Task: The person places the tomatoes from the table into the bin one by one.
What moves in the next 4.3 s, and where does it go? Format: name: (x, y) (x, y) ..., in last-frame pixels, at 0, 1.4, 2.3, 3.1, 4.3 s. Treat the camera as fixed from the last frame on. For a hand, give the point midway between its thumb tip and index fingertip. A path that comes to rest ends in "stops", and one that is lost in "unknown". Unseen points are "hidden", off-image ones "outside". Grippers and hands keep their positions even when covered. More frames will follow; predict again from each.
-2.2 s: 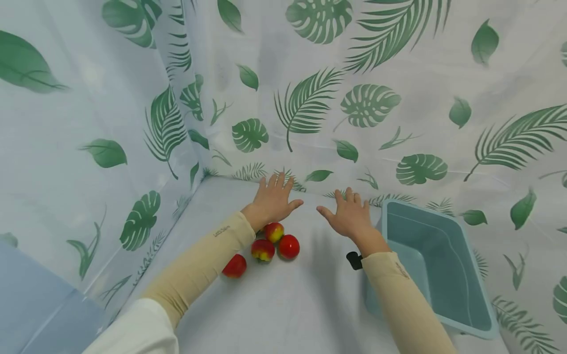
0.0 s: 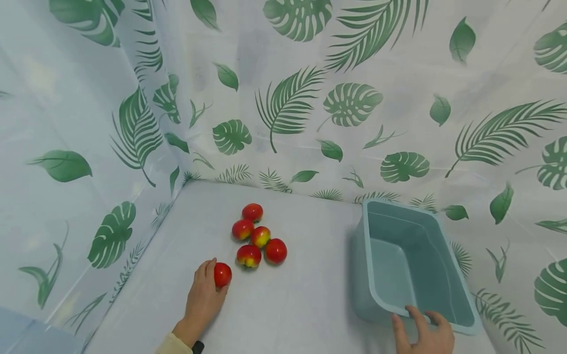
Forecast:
red and yellow tomato: (221, 274) (287, 224) (369, 248) (386, 254) (378, 295)
light blue plastic bin: (412, 264) (393, 260) stops
left hand: (232, 272) (297, 222) (376, 246) (389, 252) (366, 244)
right hand: (413, 308) (394, 310) stops

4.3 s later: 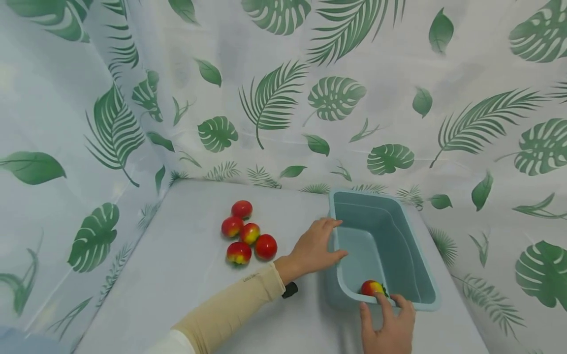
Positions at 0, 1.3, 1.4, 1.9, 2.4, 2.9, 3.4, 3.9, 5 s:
red and yellow tomato: (238, 254) (239, 254) (239, 255) (238, 250) (246, 222) (257, 204) (302, 211) (352, 230) (356, 246)
left hand: (352, 236) (254, 254) (253, 254) (252, 250) (259, 221) (269, 204) (313, 213) (361, 232) (367, 239)

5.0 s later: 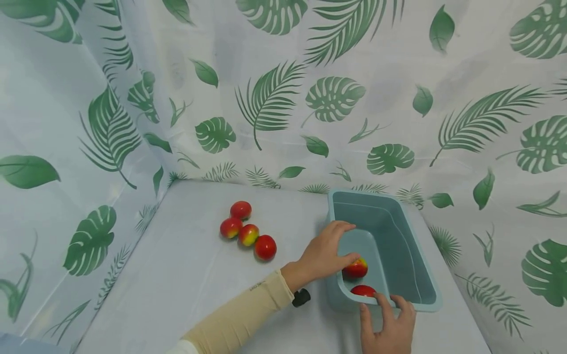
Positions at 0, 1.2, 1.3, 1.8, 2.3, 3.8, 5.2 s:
red tomato: (265, 248) (265, 248) (265, 248) (267, 249) (269, 250) (337, 225) (362, 269)
left hand: (365, 240) (292, 233) (286, 239) (282, 247) (283, 249) (349, 223) (369, 250)

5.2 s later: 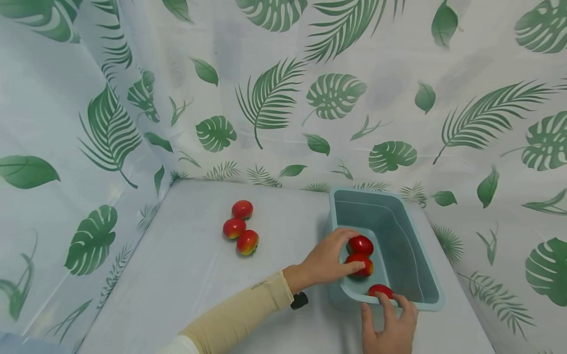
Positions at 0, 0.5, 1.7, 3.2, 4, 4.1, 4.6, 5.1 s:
red and yellow tomato with green stem: (247, 242) (247, 242) (245, 243) (253, 221) (267, 207) (277, 208) (316, 217) (353, 230)
left hand: (371, 249) (327, 234) (259, 244) (266, 219) (279, 206) (289, 207) (329, 215) (365, 229)

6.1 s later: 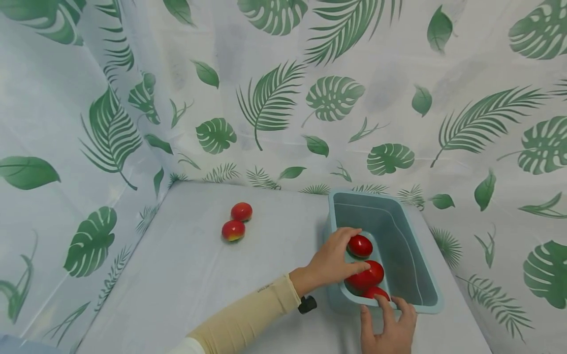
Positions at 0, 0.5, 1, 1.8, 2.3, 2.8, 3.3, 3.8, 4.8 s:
red and yellow tomato: (233, 231) (233, 231) (233, 231) (233, 231) (232, 230) (233, 232) (240, 214) (253, 204) (337, 222)
left hand: (374, 248) (350, 235) (299, 217) (256, 225) (247, 229) (247, 231) (253, 214) (265, 201) (347, 220)

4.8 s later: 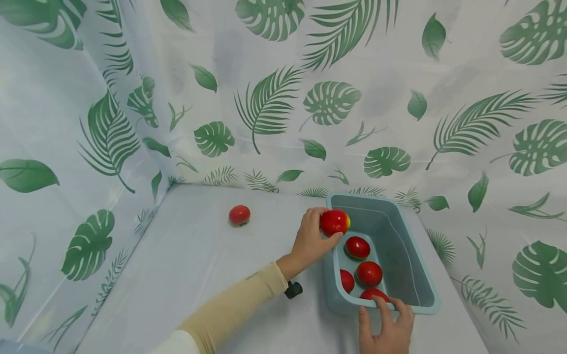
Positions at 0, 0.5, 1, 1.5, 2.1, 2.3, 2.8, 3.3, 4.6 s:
red and yellow tomato: (334, 223) (353, 231) (344, 251) stops
left hand: (344, 222) (360, 231) (365, 234) (357, 231) (319, 214) (298, 210) (259, 204) (254, 210) (254, 211)

